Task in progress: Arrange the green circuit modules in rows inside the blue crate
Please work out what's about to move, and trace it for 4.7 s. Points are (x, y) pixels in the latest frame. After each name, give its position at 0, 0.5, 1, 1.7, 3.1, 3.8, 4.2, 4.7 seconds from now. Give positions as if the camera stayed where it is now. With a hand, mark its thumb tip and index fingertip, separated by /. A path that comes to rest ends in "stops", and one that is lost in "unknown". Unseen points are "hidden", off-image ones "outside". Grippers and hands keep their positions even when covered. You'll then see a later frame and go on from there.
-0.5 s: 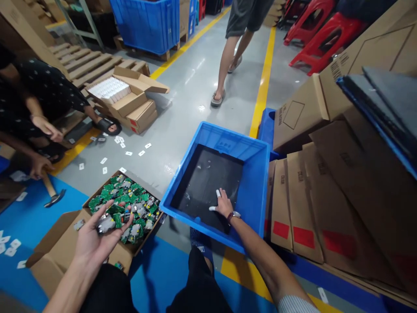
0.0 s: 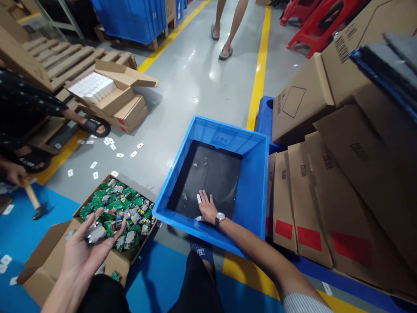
handful of green circuit modules: (101, 231) (112, 233) (122, 234) (167, 237) (165, 232) (151, 227) (129, 227) (156, 222)
right hand: (198, 219)/(196, 195) (199, 217)/(190, 201) (201, 216)/(192, 196) (208, 214)/(197, 205) unknown

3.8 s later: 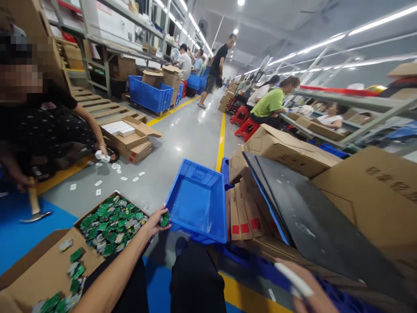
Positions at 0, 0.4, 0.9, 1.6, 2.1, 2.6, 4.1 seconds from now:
black foam sheet: (313, 222) (313, 222) (313, 222) (313, 222) (322, 221) (326, 222) (198, 205)
handful of green circuit modules: (164, 219) (156, 214) (170, 213) (177, 216) (172, 214) (164, 208) (171, 207)
left hand: (168, 208)/(167, 205) (158, 205)/(158, 202) (173, 204)/(172, 202) (180, 208)/(178, 205) (175, 205)/(174, 204) (165, 200)/(165, 199) (170, 198)/(170, 198)

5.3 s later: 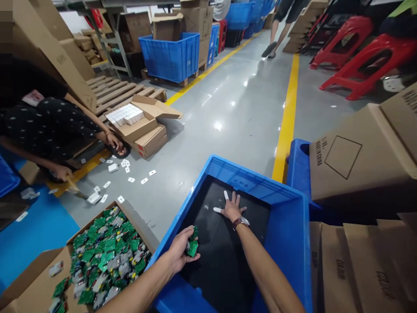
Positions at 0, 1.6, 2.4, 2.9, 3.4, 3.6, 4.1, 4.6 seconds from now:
black foam sheet: (223, 243) (217, 235) stops
green circuit module: hidden (203, 207) (217, 194) (223, 188) (219, 186) stops
green circuit module: hidden (208, 204) (208, 204) (208, 204) (208, 204) (208, 204) (214, 198) (223, 186)
left hand: (192, 227)/(192, 224) (192, 225)/(203, 220) (192, 227)/(191, 229) (190, 223)/(192, 224) (191, 225)/(193, 224) (191, 223)/(194, 224) (192, 222)/(195, 224) (192, 222)/(197, 223)
right hand: (215, 207)/(222, 192) (207, 181)/(209, 179) unknown

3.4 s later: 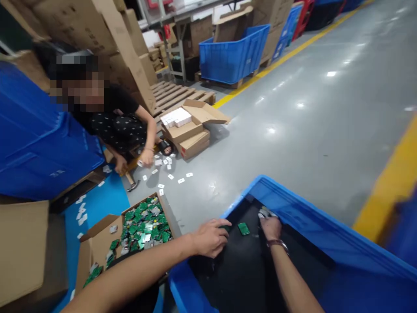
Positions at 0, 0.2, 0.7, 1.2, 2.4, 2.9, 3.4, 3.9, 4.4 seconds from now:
green circuit module: (244, 229) (244, 229) (253, 225) (268, 215) (266, 222) (274, 216) (276, 216) (274, 215) (272, 213)
left hand: (221, 245)/(224, 245) (222, 244)/(225, 247) (223, 243)/(227, 247) (223, 243)/(229, 247) (224, 242)/(230, 246) (228, 239)/(234, 242) (229, 238)/(235, 242) (212, 228)/(220, 224) (138, 232)/(140, 221)

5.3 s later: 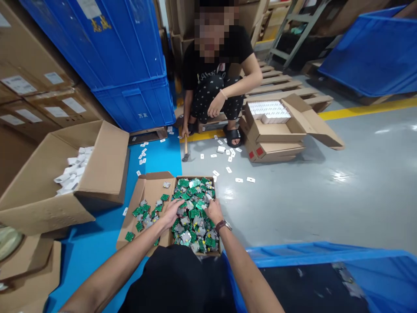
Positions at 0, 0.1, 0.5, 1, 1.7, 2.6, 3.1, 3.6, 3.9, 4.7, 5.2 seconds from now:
green circuit module: (208, 201) (209, 200) (228, 206) outside outside outside outside stops
green circuit module: (180, 210) (181, 210) (195, 206) (327, 271) outside (289, 302) (299, 301) (305, 295) outside outside outside
green circuit module: hidden hidden hidden hidden hidden hidden hidden (268, 278) (272, 285) (275, 296) outside
left hand: (186, 197)/(186, 201) (185, 195)/(187, 200) (198, 195)/(200, 191) (319, 273)/(310, 255) outside (279, 304)/(280, 290) (282, 295)/(283, 280) (266, 280)/(274, 278) (268, 282)/(277, 285) (302, 297)/(325, 307) (290, 274)/(299, 282)
right hand: (206, 206)/(207, 200) (206, 205)/(207, 198) (225, 199)/(225, 195) outside (373, 312)/outside outside outside/(362, 312) (296, 292)/(301, 285) outside (275, 289)/(279, 277) outside

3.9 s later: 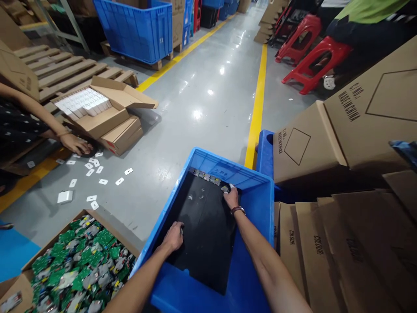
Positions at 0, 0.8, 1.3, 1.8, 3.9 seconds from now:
green circuit module: (182, 230) (189, 231) (232, 190) hidden hidden
left hand: (178, 233)/(185, 225) (182, 225)/(192, 214) (168, 224)/(177, 218) (143, 228)/(152, 216) outside
right hand: (224, 191)/(226, 183) (187, 228)/(184, 218) (231, 192)/(231, 185) (214, 183)/(216, 177) (56, 283)/(59, 276)

